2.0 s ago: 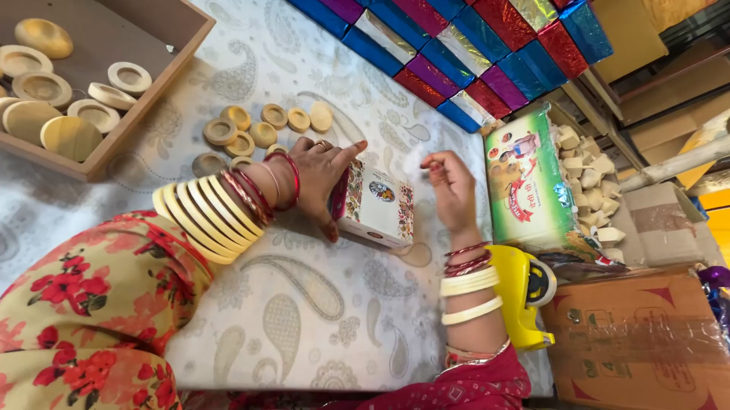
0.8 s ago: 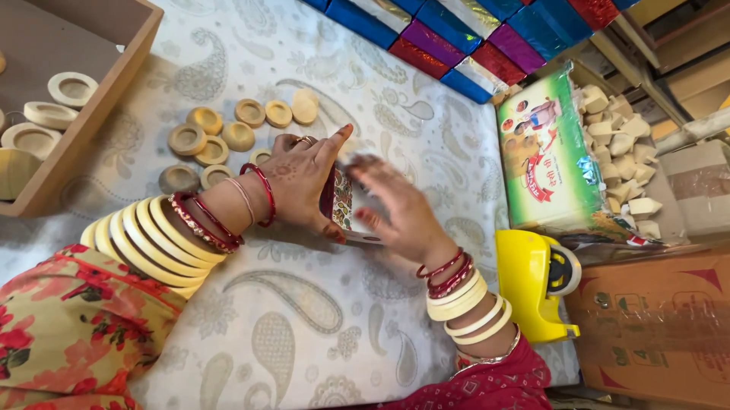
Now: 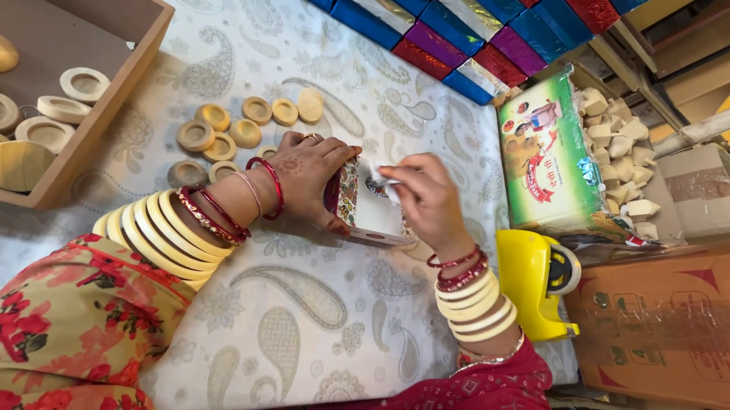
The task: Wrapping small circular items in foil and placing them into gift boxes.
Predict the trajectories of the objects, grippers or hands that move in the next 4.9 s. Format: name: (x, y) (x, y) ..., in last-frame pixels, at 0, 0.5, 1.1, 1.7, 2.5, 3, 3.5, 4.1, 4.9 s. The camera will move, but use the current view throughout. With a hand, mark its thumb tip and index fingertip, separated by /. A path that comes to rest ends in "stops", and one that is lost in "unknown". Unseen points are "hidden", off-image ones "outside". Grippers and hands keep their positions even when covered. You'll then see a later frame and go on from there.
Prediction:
white floral gift box: (371, 203) (376, 202) (371, 203) (371, 203) (360, 205) (369, 206) (371, 201) (387, 198) (387, 198)
small white cloth: (386, 184) (411, 190) (391, 209) (401, 213) (363, 191) (383, 190) (421, 244) (495, 260) (571, 347)
left hand: (341, 236)/(355, 146) (341, 237)/(356, 149) (339, 235)/(354, 149) (338, 235)/(354, 148) (341, 235)/(356, 150) (340, 235)/(357, 150) (334, 231)/(354, 149) (326, 167)/(334, 149) unknown
right hand: (398, 185)/(388, 169) (424, 203)/(405, 185) (408, 215)/(393, 201) (415, 216)/(397, 206) (374, 201)/(362, 181) (385, 201)/(374, 187) (414, 254)/(404, 250) (509, 262)/(511, 248) outside/(620, 402)

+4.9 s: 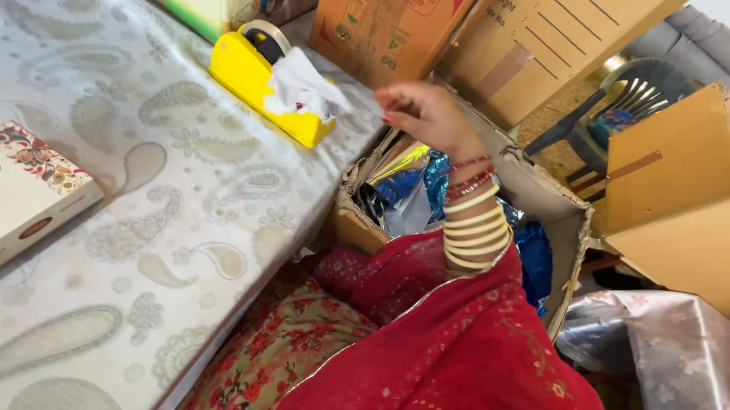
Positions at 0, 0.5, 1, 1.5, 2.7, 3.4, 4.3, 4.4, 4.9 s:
white floral gift box: (29, 188) (29, 188) (29, 188) outside outside outside outside outside outside
blue and silver foil sheet: (401, 194) (385, 182) (404, 158) (84, 132) (123, 186) (147, 191) (102, 221) (109, 234) (135, 250)
right hand: (382, 126)/(379, 95) (387, 179)/(392, 163) (446, 88)/(437, 77) (95, 267)/(46, 276) (182, 257)/(177, 242) (154, 97)/(115, 51) (109, 64)/(74, 17) (109, 127)/(77, 117) (137, 250)/(94, 228)

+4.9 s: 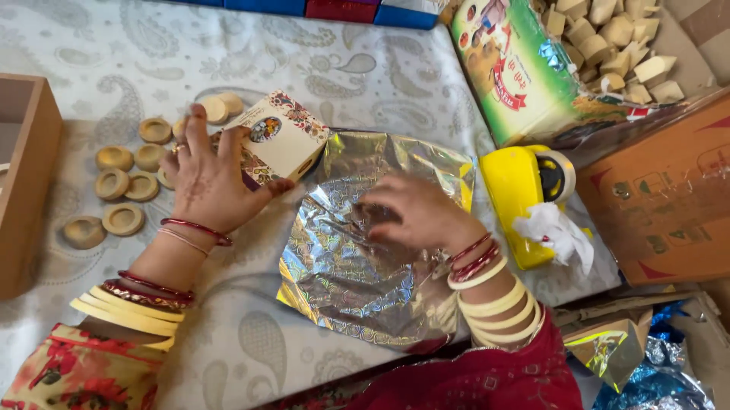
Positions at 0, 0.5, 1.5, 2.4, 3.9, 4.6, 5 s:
white floral gift box: (274, 139) (238, 98) (349, 198) (391, 192) (387, 196) (382, 195) (374, 195)
blue and silver foil sheet: (371, 237) (359, 215) (370, 242) stops
left hand: (286, 182)/(238, 120) (258, 163)/(207, 106) (323, 251)/(332, 172) (319, 260)/(312, 173) (340, 311)/(347, 296) (348, 319)/(342, 317) (351, 317)/(348, 308)
right hand: (372, 238)/(363, 203) (371, 251)/(345, 216) (402, 195)/(386, 161) (420, 232)/(412, 180) (407, 241)/(388, 182) (420, 192)/(402, 160) (417, 201)/(395, 171)

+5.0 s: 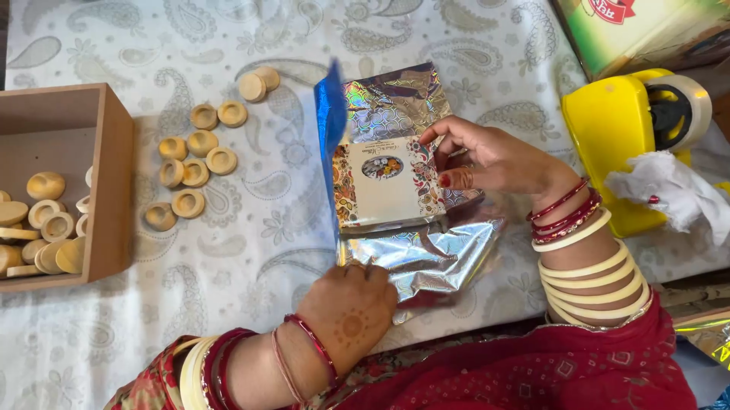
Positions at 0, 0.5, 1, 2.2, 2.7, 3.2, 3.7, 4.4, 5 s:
white floral gift box: (388, 182) (376, 172) (373, 180) (370, 170) (380, 175) (384, 168) (364, 175) hidden hidden
blue and silver foil sheet: (399, 233) (381, 193) (373, 196) (366, 196) (374, 200) (385, 187) (382, 200) (382, 214) (381, 216)
left hand: (374, 312)/(373, 301) (351, 209)/(336, 193) (335, 275)/(355, 204) (372, 250)/(372, 202) (358, 227)/(364, 182) (363, 206)/(371, 186) (366, 209)/(338, 139) (358, 202)/(358, 168) (341, 219)/(355, 208)
right hand: (441, 184)/(420, 146) (453, 227)/(424, 148) (411, 207)/(411, 186) (402, 191)/(389, 146) (401, 191)/(388, 158) (405, 118)/(407, 94) (423, 180)/(421, 168) (442, 222)/(429, 217) (430, 264)/(400, 192)

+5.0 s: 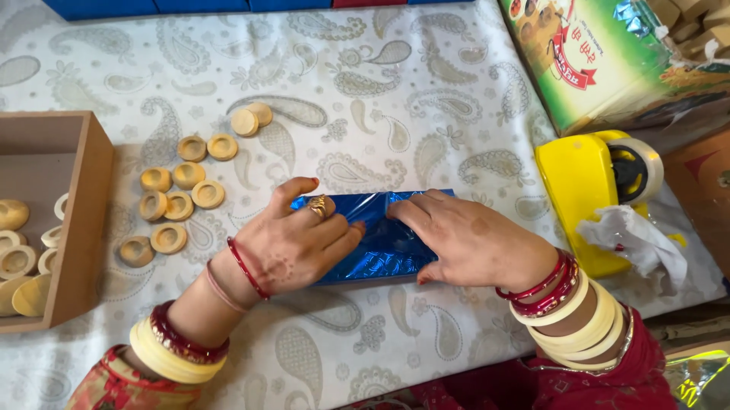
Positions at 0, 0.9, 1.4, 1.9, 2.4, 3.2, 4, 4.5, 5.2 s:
small white cloth: (635, 241) (635, 241) (635, 241) (635, 241) (635, 241) (635, 241) (635, 241) (599, 234) hidden
blue and silver foil sheet: (376, 237) (371, 229) (377, 212) (371, 214) (370, 215) (371, 219) (355, 224) (353, 223) (369, 223)
left hand: (339, 240)/(353, 229) (353, 290)/(369, 242) (350, 266)/(370, 244) (325, 256)/(328, 240) (341, 269)/(358, 225) (365, 266)/(369, 223) (353, 269)/(350, 245) (368, 261)/(362, 228) (351, 215)/(351, 205)
right hand: (422, 284)/(394, 215) (437, 250)/(438, 241) (416, 278)/(398, 234) (425, 271)/(398, 222) (428, 272)/(382, 204) (434, 268)/(391, 209) (519, 163)/(525, 147) (602, 248)/(633, 229) (390, 309)/(377, 271)

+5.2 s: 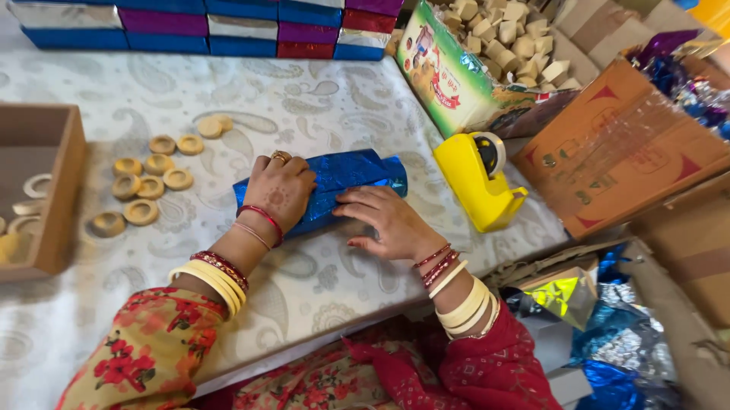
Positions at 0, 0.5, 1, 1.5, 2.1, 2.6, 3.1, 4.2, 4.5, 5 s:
white floral gift box: hidden hidden (339, 178) (316, 189) (327, 188) (333, 171) hidden hidden (298, 170) (304, 172)
blue and silver foil sheet: (327, 186) (348, 185) (334, 195) (321, 207) (330, 202) (332, 192) (313, 192) (281, 184) (295, 171) (312, 188)
left hand: (311, 187)/(311, 180) (317, 164)/(312, 164) (301, 141)/(302, 141) (310, 138)/(303, 139) (329, 143)/(329, 141) (342, 191)/(329, 151) (293, 186)/(278, 131) (313, 223)/(311, 212) (306, 220)/(310, 209) (300, 214)/(312, 205)
right hand: (350, 246)/(339, 213) (357, 254)/(342, 211) (354, 234)/(342, 216) (342, 196)/(329, 172) (335, 199)/(327, 170) (329, 182)/(341, 154) (337, 183)/(336, 175) (322, 167)/(320, 156) (337, 198)/(338, 183) (361, 149)/(367, 126)

